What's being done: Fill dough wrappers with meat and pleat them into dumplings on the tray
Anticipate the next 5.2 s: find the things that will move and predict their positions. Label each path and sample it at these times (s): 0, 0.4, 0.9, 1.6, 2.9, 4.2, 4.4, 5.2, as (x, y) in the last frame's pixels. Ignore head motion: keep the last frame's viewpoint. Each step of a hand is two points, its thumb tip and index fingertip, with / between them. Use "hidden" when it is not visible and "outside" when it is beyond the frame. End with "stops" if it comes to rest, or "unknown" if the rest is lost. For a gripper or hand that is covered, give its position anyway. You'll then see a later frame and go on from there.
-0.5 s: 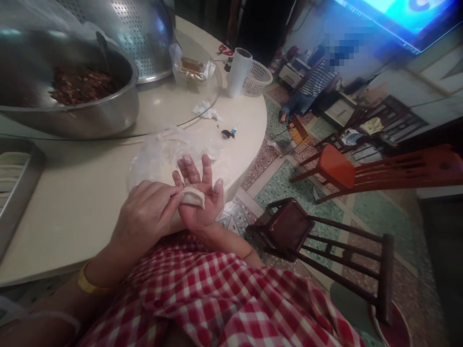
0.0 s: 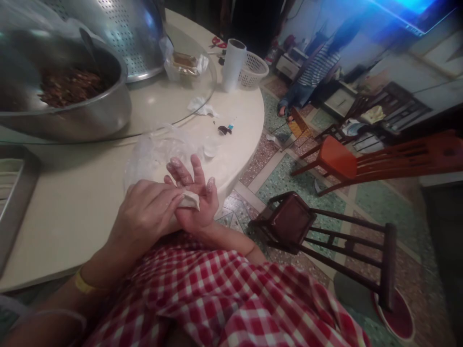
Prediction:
folded white dumpling: (189, 200) (185, 206) (189, 204) hidden (59, 226) outside stops
left hand: (178, 198)/(181, 195) (186, 205)/(184, 203) (192, 204)/(190, 204) (196, 209)/(196, 208) outside/(28, 222) outside outside (137, 200)/(144, 202)
right hand: (212, 175)/(189, 159) (204, 171)/(177, 160) (199, 172)/(177, 160) (202, 171)/(178, 159) (145, 178)/(113, 170) (168, 165)/(144, 154) (179, 168)/(163, 156) (169, 210)/(159, 200)

